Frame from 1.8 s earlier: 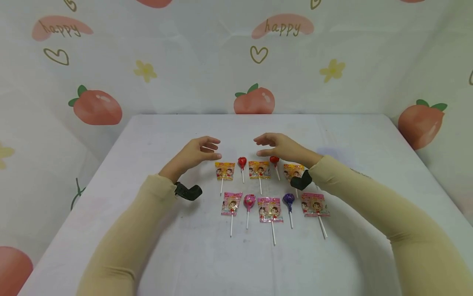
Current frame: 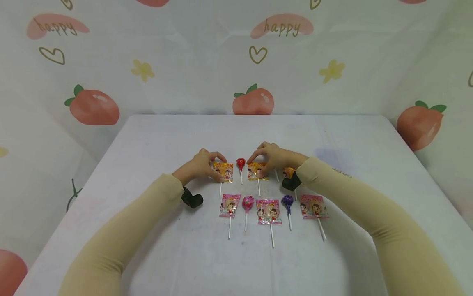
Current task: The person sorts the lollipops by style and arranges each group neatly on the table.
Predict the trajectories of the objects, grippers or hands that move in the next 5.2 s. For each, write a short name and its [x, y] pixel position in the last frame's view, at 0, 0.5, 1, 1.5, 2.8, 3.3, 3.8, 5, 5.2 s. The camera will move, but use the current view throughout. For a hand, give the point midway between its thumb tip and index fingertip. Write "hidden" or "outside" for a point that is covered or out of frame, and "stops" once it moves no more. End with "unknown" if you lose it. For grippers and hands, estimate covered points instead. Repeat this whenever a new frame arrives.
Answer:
flat lollipop in orange wrapper: [223, 173] [223, 173] [219, 166] [209, 129] [224, 135] [227, 144] stops
left hand: [223, 171] [222, 171] [219, 163] [206, 121] [219, 128] [222, 137] [220, 139] stops

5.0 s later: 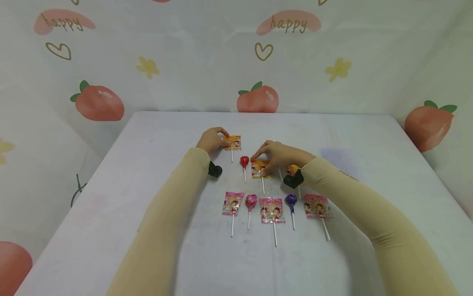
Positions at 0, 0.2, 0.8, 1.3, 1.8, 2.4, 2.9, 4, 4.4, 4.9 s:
flat lollipop in orange wrapper: [261, 169] [261, 169] [261, 170] [261, 169] [262, 166] [261, 161] [262, 149] [258, 120] [253, 129] [251, 139]
right hand: [254, 167] [254, 165] [254, 169] [255, 168] [257, 165] [256, 159] [255, 146] [258, 114] [252, 123] [250, 131]

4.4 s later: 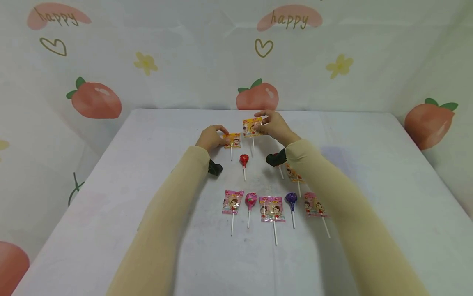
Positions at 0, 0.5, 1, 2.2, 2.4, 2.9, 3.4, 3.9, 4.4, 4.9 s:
flat lollipop in orange wrapper: [253, 127] [250, 137] [250, 140] stops
right hand: [252, 121] [250, 129] [252, 134] [252, 136] [252, 137] [252, 136] [255, 121] [277, 108] [298, 117] [301, 145]

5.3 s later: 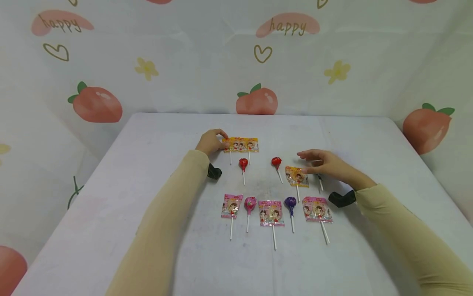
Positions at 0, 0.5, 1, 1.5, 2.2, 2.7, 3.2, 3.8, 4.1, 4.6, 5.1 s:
flat lollipop in orange wrapper: [297, 177] [297, 176] [297, 176] [299, 174] [301, 170] [304, 162] [306, 144] [284, 120] [272, 124] [268, 136] [268, 143]
right hand: [298, 164] [295, 174] [294, 176] [297, 174] [300, 167] [304, 159] [306, 138] [282, 112] [270, 118] [266, 130] [265, 138]

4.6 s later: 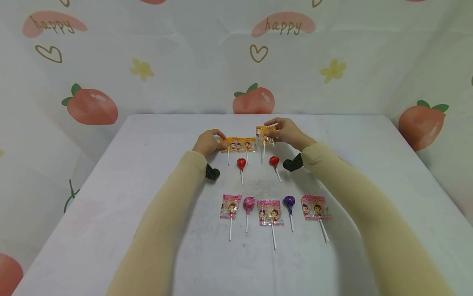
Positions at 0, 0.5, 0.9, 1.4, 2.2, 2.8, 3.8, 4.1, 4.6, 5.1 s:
right hand: [263, 130] [262, 138] [263, 140] [264, 140] [263, 140] [263, 139] [257, 116] [241, 146] [231, 187] [227, 199]

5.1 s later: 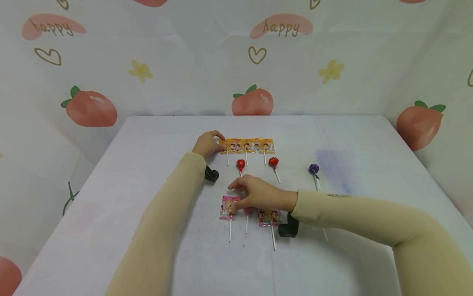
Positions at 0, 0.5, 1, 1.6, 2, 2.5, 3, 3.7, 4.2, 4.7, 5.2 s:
flat lollipop in pink wrapper: [230, 208] [230, 207] [230, 207] [231, 206] [232, 206] [230, 200] [230, 179] [251, 145] [273, 124] [282, 117] [287, 125]
right hand: [227, 200] [225, 207] [224, 209] [229, 205] [231, 208] [230, 201] [231, 180] [251, 138] [271, 115] [282, 110] [285, 118]

